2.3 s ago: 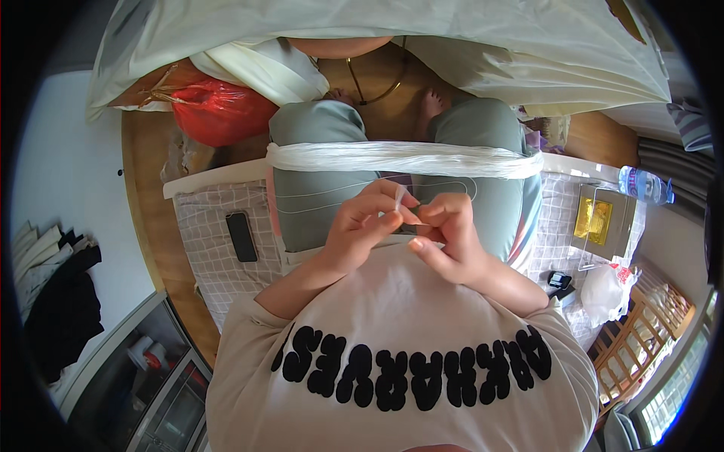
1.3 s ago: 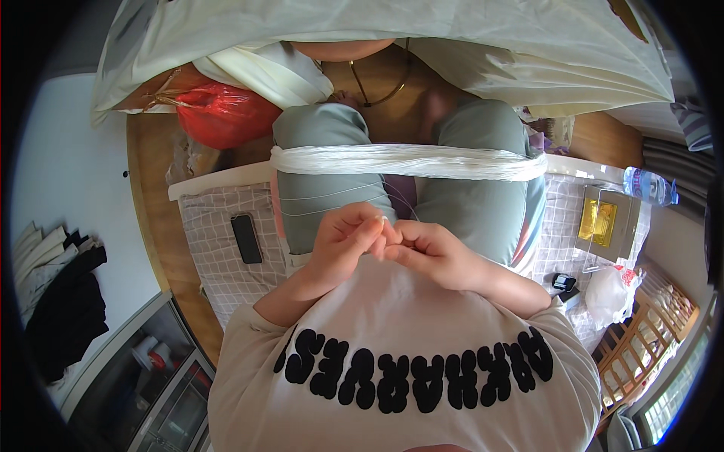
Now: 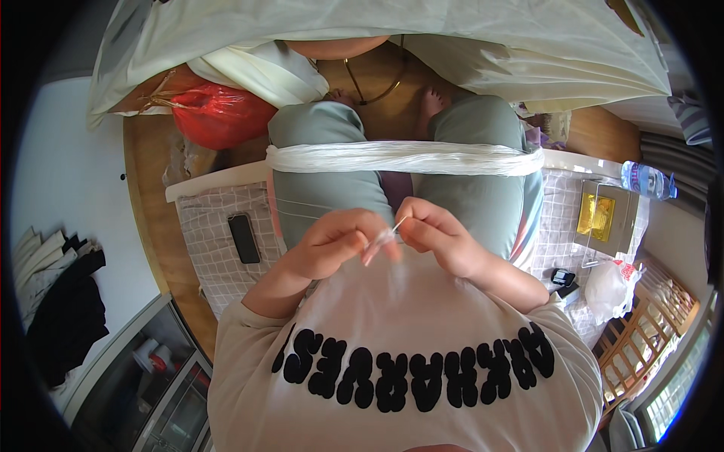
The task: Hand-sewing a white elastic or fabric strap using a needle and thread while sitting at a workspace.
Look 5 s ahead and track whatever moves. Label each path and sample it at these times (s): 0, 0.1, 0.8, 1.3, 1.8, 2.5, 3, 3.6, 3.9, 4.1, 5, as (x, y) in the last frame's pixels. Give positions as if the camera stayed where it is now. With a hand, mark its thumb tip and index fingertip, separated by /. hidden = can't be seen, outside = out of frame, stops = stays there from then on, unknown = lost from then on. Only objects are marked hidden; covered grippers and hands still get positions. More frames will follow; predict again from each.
white cord strand: (387, 235) (395, 228) (396, 192) (381, 203) (383, 186) (396, 217) (375, 199) (387, 190) (374, 211) (393, 205) (392, 193)
left hand: (377, 230)/(393, 236) (382, 229)/(391, 235) (389, 187)/(401, 193) (369, 178)/(367, 206) (340, 176)/(386, 192) (385, 220)/(367, 218) (350, 216)/(372, 214) (371, 227)/(385, 205) (359, 213)/(366, 216) (377, 232)/(380, 222) (398, 213)/(404, 195)
right hand: (405, 223)/(409, 238) (415, 210)/(416, 229) (406, 202)/(401, 216) (398, 205)/(403, 216) (390, 206)/(391, 221) (405, 200)/(412, 220) (393, 211)/(393, 229) (402, 229)/(405, 237) (399, 222)/(401, 227) (389, 226)/(394, 225) (393, 212)/(385, 211)

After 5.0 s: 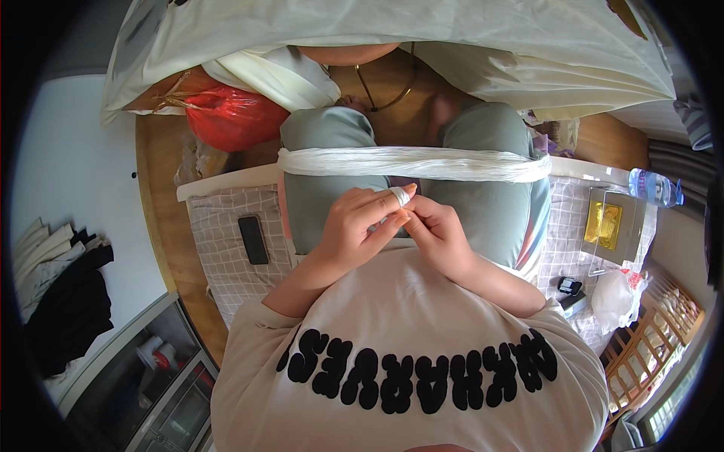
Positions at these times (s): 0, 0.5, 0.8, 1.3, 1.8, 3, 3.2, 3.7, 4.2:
white cord strand: (399, 197) (410, 232) (415, 248) (419, 257) (413, 243) (652, 78) (668, 81) stops
left hand: (405, 216)/(411, 198) (411, 241)/(416, 235) (412, 256)/(418, 248) (417, 265)/(422, 257) (400, 251)/(393, 239) (393, 203)/(395, 194) (392, 194)/(395, 190) (387, 187)/(394, 185) (387, 184)/(394, 185)
right hand: (400, 215)/(392, 214) (418, 215)/(413, 201) (422, 251)/(422, 245) (427, 256)/(429, 249) (432, 251)/(438, 242) (658, 89)/(658, 84) (674, 84)/(675, 84) (667, 78)/(664, 77) (669, 80)/(665, 78)

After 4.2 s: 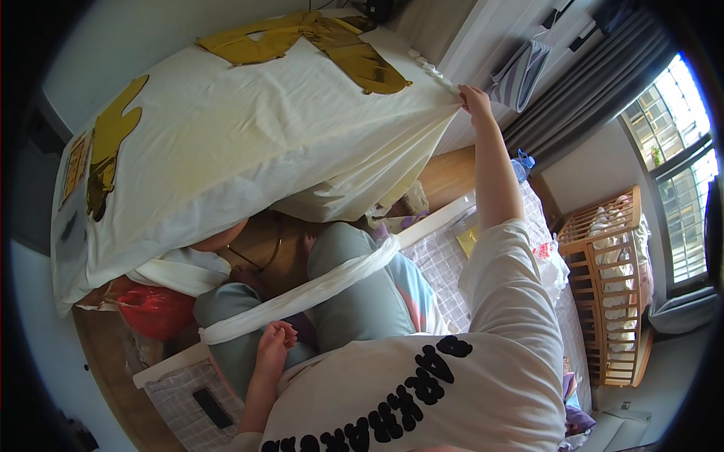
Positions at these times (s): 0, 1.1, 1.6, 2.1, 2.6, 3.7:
left hand: (282, 328)/(288, 327) (281, 328)/(287, 328) outside outside (270, 308)/(265, 302) (283, 300)/(276, 293)
right hand: (460, 87)/(458, 89) (453, 92)/(455, 91) (403, 164)/(407, 149) (309, 290)/(303, 287) (296, 302)/(293, 300) (286, 295)/(281, 294)

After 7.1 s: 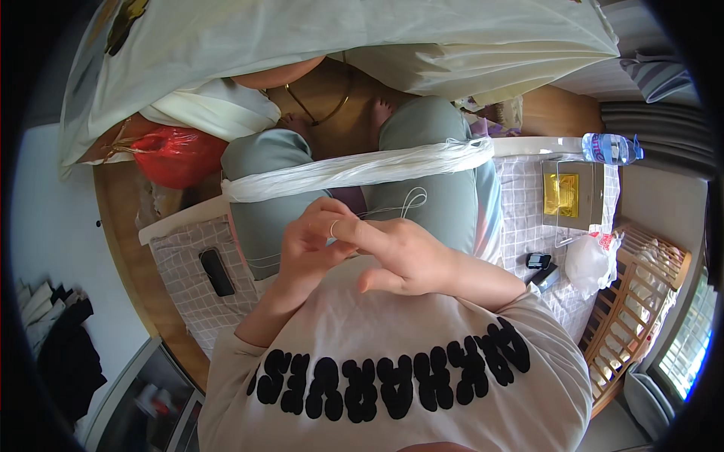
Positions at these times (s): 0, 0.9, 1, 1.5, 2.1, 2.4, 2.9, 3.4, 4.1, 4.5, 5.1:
white cord strand: (368, 215) (339, 218) (342, 205) (334, 220) (341, 207) (345, 203) (330, 237) (340, 194) (342, 246) (342, 228) (337, 203)
left hand: (354, 251)/(353, 230) (317, 195)/(326, 215) (327, 198)/(334, 218) (332, 194)/(343, 197) (315, 205)/(342, 214) (321, 218)/(352, 208) (315, 212)/(336, 242) (348, 235)/(338, 206) (323, 245)/(332, 254) (345, 260)/(344, 223) (319, 219)/(338, 223)
right hand: (359, 295)/(328, 220) (353, 202)/(359, 216) (357, 186)/(358, 203) (343, 235)/(342, 229) (366, 211)/(371, 219) (367, 214)/(370, 220) (368, 223)/(371, 232) (358, 233)/(366, 242) (361, 241)/(365, 248) (363, 236)/(366, 246) (357, 215)/(363, 230)

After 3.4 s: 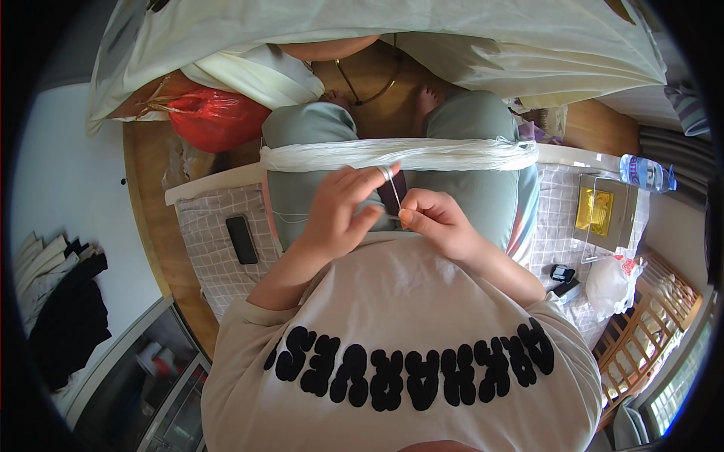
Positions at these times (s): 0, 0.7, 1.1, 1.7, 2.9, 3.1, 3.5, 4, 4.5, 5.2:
white cord strand: (388, 175) (384, 228) (387, 210) (385, 184) (390, 210) (394, 197) (396, 194) (406, 208) (412, 244) (416, 244)
left hand: (392, 218)/(383, 187) (368, 224)/(372, 236) (387, 243)/(389, 205) (367, 197)/(383, 205) (390, 219)/(391, 218) (397, 213)/(384, 206) (397, 218)/(400, 196) (411, 225)/(416, 216) (405, 252)/(410, 245) (417, 270)/(425, 263)
right hand: (402, 217)/(408, 228) (404, 225)/(407, 234) (408, 221)/(408, 232) (402, 199)/(406, 215) (404, 197)/(399, 210) (399, 199)/(398, 202) (400, 212)/(386, 211) (409, 188)/(401, 186) (414, 249)/(420, 240) (421, 266)/(429, 259)

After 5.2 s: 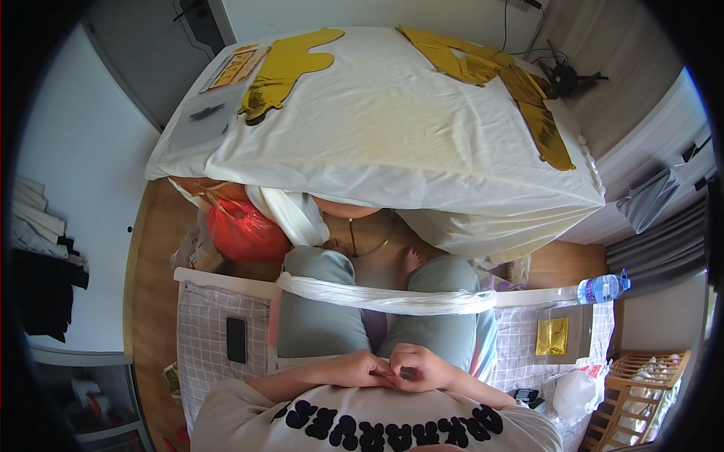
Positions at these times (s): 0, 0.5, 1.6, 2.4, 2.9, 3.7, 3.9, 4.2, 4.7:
white cord strand: (392, 365) (394, 365) (391, 357) (460, 292) (606, 197) (600, 192) stops
left hand: (391, 385)/(397, 382) (387, 374)/(389, 371) (386, 365)/(370, 352) (377, 358)/(380, 337) (369, 350)/(371, 340) stops
right hand: (395, 379)/(401, 373) (395, 371)/(399, 364) (393, 364)/(390, 351) (462, 296)/(459, 291) (611, 198)/(608, 197) (602, 193)/(601, 198) (601, 194)/(600, 198) (602, 195)/(600, 195) (599, 200)/(601, 197)

